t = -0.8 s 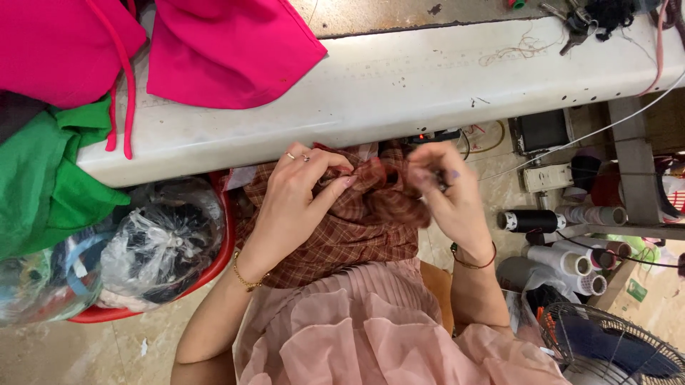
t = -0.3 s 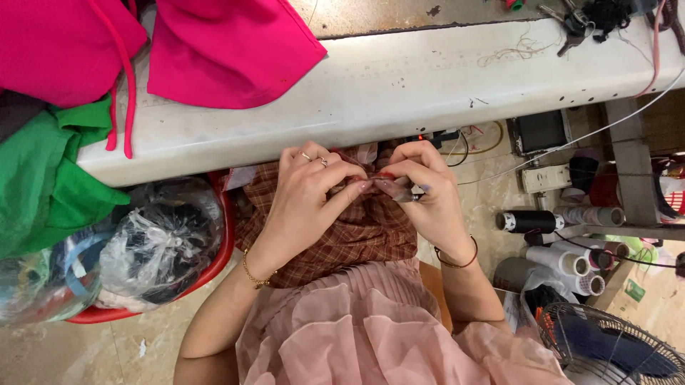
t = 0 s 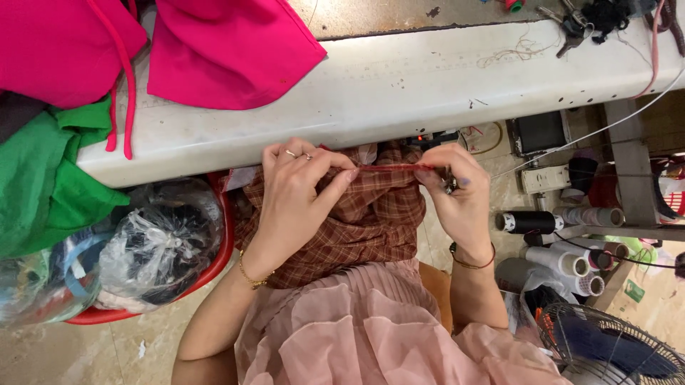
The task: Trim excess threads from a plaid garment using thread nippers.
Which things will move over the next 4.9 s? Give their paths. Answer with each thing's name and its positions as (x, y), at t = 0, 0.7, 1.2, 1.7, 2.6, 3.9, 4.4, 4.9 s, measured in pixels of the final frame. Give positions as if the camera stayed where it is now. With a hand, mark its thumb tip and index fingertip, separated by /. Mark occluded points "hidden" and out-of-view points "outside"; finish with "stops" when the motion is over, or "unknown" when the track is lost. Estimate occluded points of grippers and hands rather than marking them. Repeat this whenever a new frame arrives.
red-brown plaid garment: (348, 214) (328, 203) (336, 206) (335, 209) (336, 209) stops
metal thread nippers: (448, 182) (432, 222) (453, 186) (381, 187) (430, 166) (445, 172) (394, 186) (435, 168)
left hand: (353, 174)/(348, 170) (367, 205)/(373, 214) (346, 174)/(368, 180) (346, 183)/(367, 184) (351, 185)/(375, 182) (346, 178)/(373, 174) (358, 194)/(370, 201) (342, 180)/(372, 171)
right hand: (421, 167)/(423, 163) (416, 192)/(409, 179) (426, 178)/(439, 149) (379, 196)/(374, 149) (412, 178)/(415, 141) (428, 158)/(431, 152) (380, 176)/(382, 166) (415, 150)/(412, 139)

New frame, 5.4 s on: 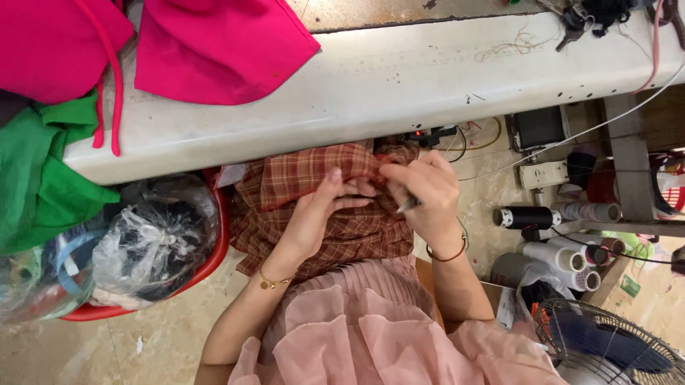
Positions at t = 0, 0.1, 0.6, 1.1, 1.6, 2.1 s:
metal thread nippers: (410, 203) (399, 214) (415, 170) (382, 176) stops
left hand: (332, 174)/(365, 176) (350, 177)/(367, 170) (348, 168)/(358, 167) (351, 168)/(358, 165) (352, 170)/(359, 167) (357, 174)/(365, 168)
right hand: (392, 173)/(389, 167) (380, 181)/(378, 175) (397, 174)/(416, 144) (378, 183)/(372, 147) (377, 182)/(372, 148) (377, 177)/(373, 154)

